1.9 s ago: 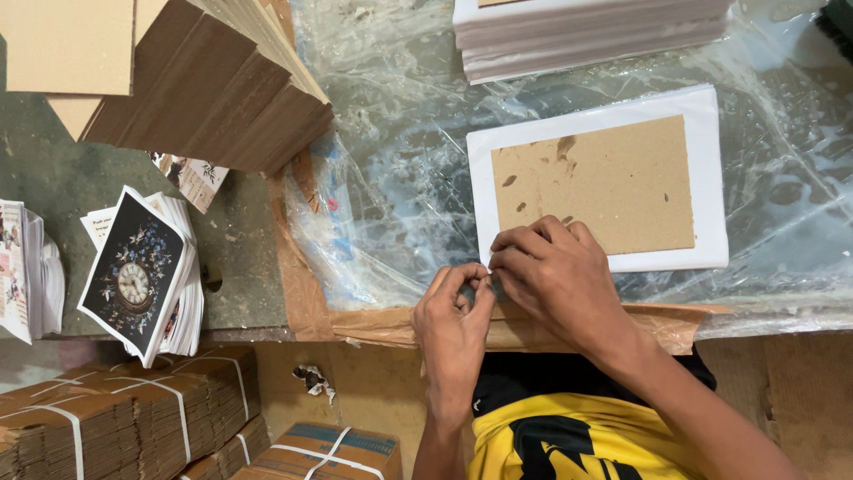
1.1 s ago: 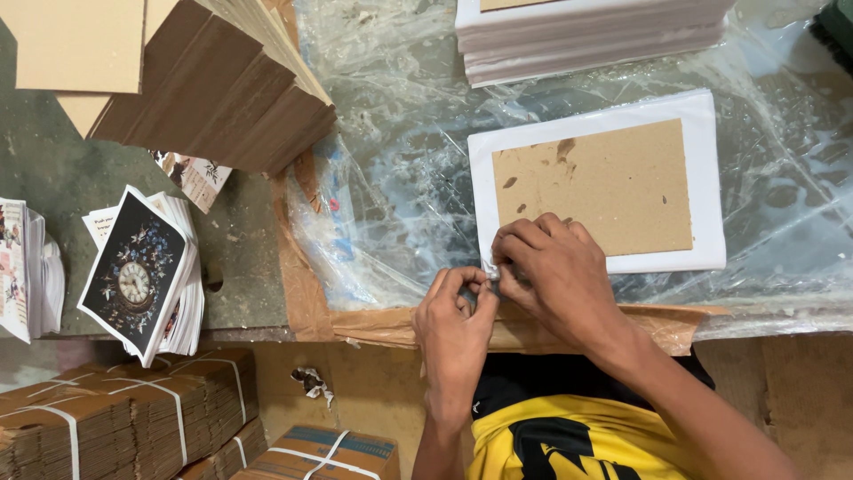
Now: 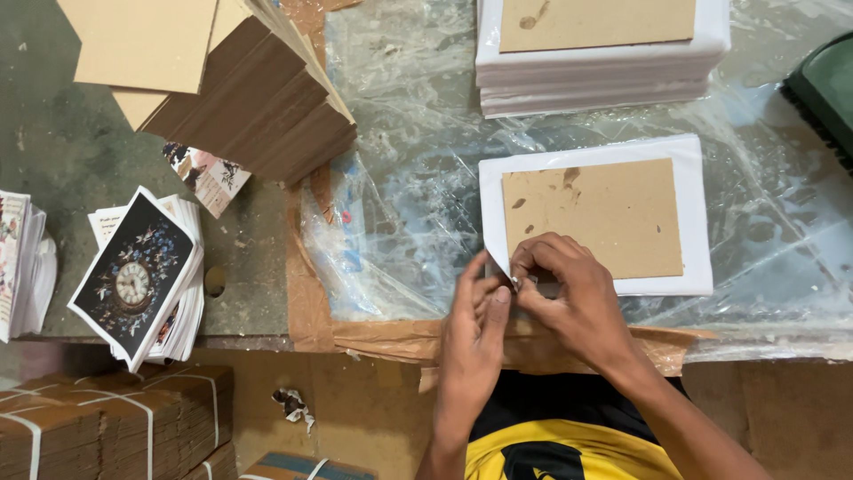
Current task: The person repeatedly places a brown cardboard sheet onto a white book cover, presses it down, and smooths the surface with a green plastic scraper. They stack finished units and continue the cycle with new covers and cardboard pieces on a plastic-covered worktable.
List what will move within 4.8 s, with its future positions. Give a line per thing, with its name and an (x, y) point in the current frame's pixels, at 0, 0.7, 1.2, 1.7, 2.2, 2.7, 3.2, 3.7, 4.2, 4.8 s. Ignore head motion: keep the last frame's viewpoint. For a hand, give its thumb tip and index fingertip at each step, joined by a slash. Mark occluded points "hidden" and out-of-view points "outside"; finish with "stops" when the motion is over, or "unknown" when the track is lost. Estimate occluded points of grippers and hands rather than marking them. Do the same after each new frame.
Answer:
white cover with glued brown cardboard: (592, 220) (591, 224) (592, 219) (602, 228) (604, 229) (603, 232) (616, 214) (614, 239) (769, 5) outside
left hand: (502, 289)/(484, 254) (496, 235)/(509, 223) (501, 233)/(506, 209) (529, 254)/(510, 219) (527, 255)/(508, 223) (534, 263)/(509, 189) (541, 256)/(495, 164) (533, 272)/(490, 172) (506, 239)/(478, 168) (582, 280)/(544, 201)
right hand: (520, 285)/(527, 272) (525, 294)/(525, 279) (519, 233)/(513, 195) (579, 344)/(559, 317) (699, 257)/(702, 237) (680, 267)/(711, 176) (712, 268)/(753, 115) (707, 295)/(744, 136) outside outside

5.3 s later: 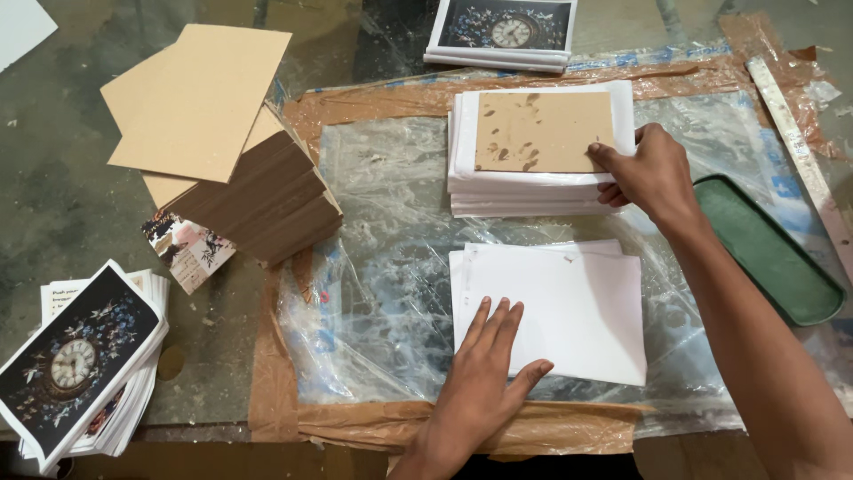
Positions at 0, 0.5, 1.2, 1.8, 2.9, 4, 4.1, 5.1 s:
green plastic brush: (770, 249) (770, 249) (770, 249) (770, 249) (782, 261) (802, 253) (731, 201) (579, 288)
left hand: (552, 365)/(515, 307) (531, 362)/(516, 318) (521, 367)/(512, 320) (528, 369)/(517, 325) (473, 341)/(466, 273) stops
right hand: (591, 147)/(616, 157) (605, 168)/(657, 142) (585, 371)/(594, 319) (587, 363)/(599, 311) (729, 268)/(803, 228) (747, 241)/(832, 226) (693, 204)/(754, 194) (553, 318)/(590, 272)

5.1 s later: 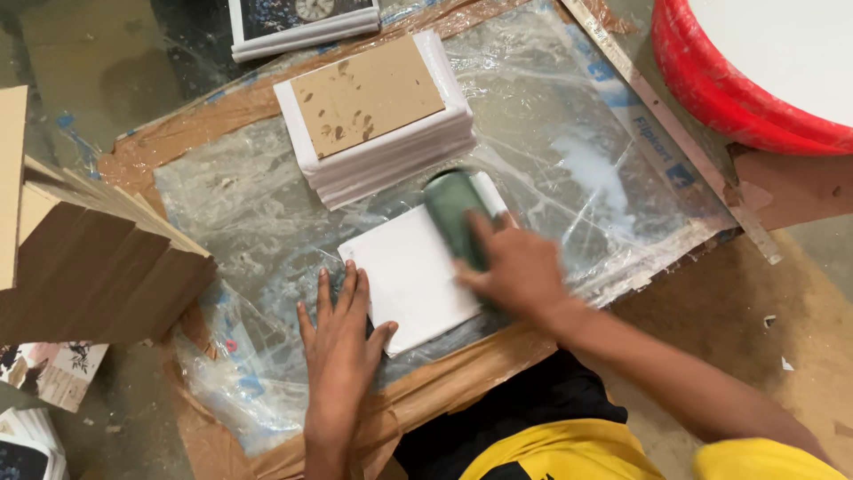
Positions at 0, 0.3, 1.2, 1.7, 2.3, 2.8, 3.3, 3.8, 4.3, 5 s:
green plastic brush: (465, 233) (547, 199) (585, 161) stops
brown cardboard sheet: (8, 173) (8, 173) outside (332, 203) (429, 262) (428, 257) (429, 254) (429, 253) (436, 249) (441, 244)
left hand: (392, 326)/(360, 267) (518, 331)/(514, 280) (115, 255)/outside (360, 333)/(357, 307) (423, 348)/(425, 321) (424, 348)/(427, 319) (423, 354)/(426, 316) (422, 352)/(427, 317) (421, 349)/(426, 315) (389, 304)/(349, 295)
right hand: (455, 270)/(470, 214) (525, 216)/(553, 161) (568, 190)/(589, 133) (536, 275)/(531, 249) (521, 292)/(505, 260) (530, 294)/(497, 255) (534, 290)/(498, 256) (531, 284)/(496, 250) (520, 280)/(491, 250) (440, 311)/(426, 269)

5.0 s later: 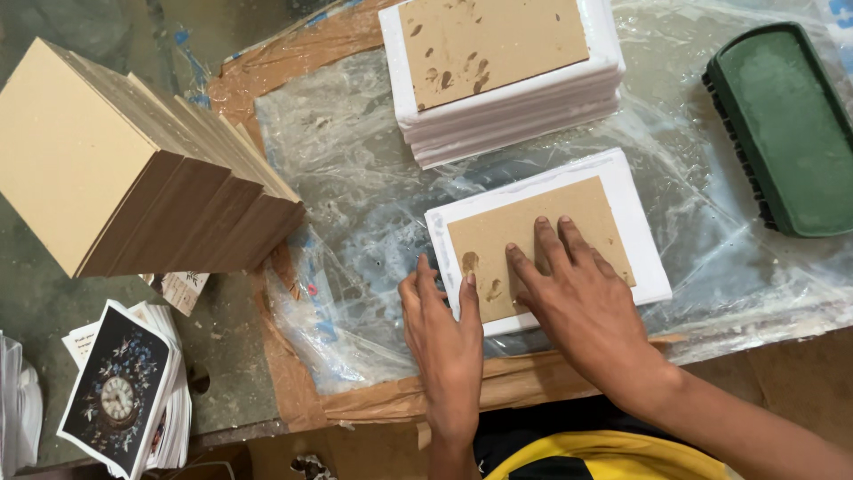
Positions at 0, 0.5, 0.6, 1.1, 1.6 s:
brown cardboard sheet: (540, 251) (537, 250) (537, 248) (535, 248) (470, 43)
white book cover sheet: (546, 245) (544, 245) (545, 242) (545, 242) (482, 48)
left hand: (467, 279)/(427, 258) (455, 274)/(438, 271) (451, 271)/(439, 273) (491, 291)/(445, 239) (416, 136)/(373, 79)
right hand: (523, 297)/(516, 247) (523, 297)/(515, 246) (522, 298)/(514, 246) (519, 293)/(512, 244) (717, 330)/(711, 289)

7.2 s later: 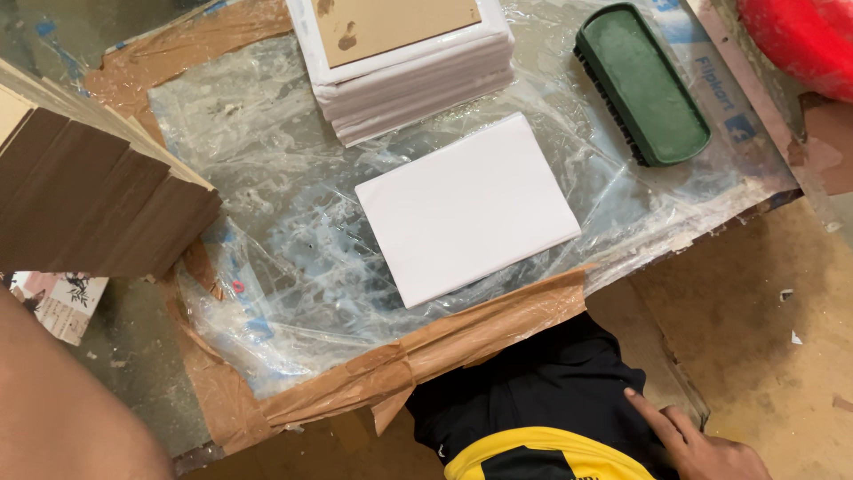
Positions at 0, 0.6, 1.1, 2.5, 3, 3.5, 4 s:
green plastic brush: (642, 85) (642, 85) (642, 85) (631, 113) (587, 180) (370, 257) (625, 147)
right hand: (692, 442)/(639, 390) (672, 448)/(627, 378) (692, 244)/(714, 195) (592, 176)/(614, 108) (566, 231)/(583, 171) (382, 324)/(379, 241) (595, 191)/(602, 136)

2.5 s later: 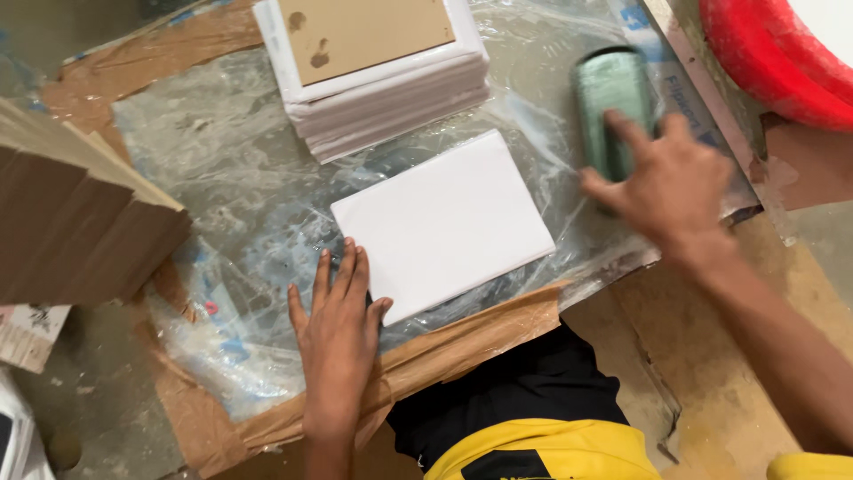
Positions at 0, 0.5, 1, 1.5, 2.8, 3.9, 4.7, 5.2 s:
green plastic brush: (616, 123) (570, 191) (348, 267) (608, 158) (595, 185) stops
brown cardboard sheet: hidden hidden hidden hidden outside (437, 261) (437, 257) (428, 248)
left hand: (389, 301)/(362, 250) (384, 314)/(379, 253) (598, 296)/(573, 246) (382, 392)/(360, 342) outside (404, 338)/(407, 298) (407, 346)/(415, 301) (351, 297)/(321, 278)
right hand: (576, 185)/(599, 116) (548, 241)/(567, 180) (360, 335)/(357, 250) (578, 200)/(586, 145) (541, 386)/(530, 373) (515, 266)/(509, 226) (530, 271)/(502, 227) (439, 274)/(427, 232)

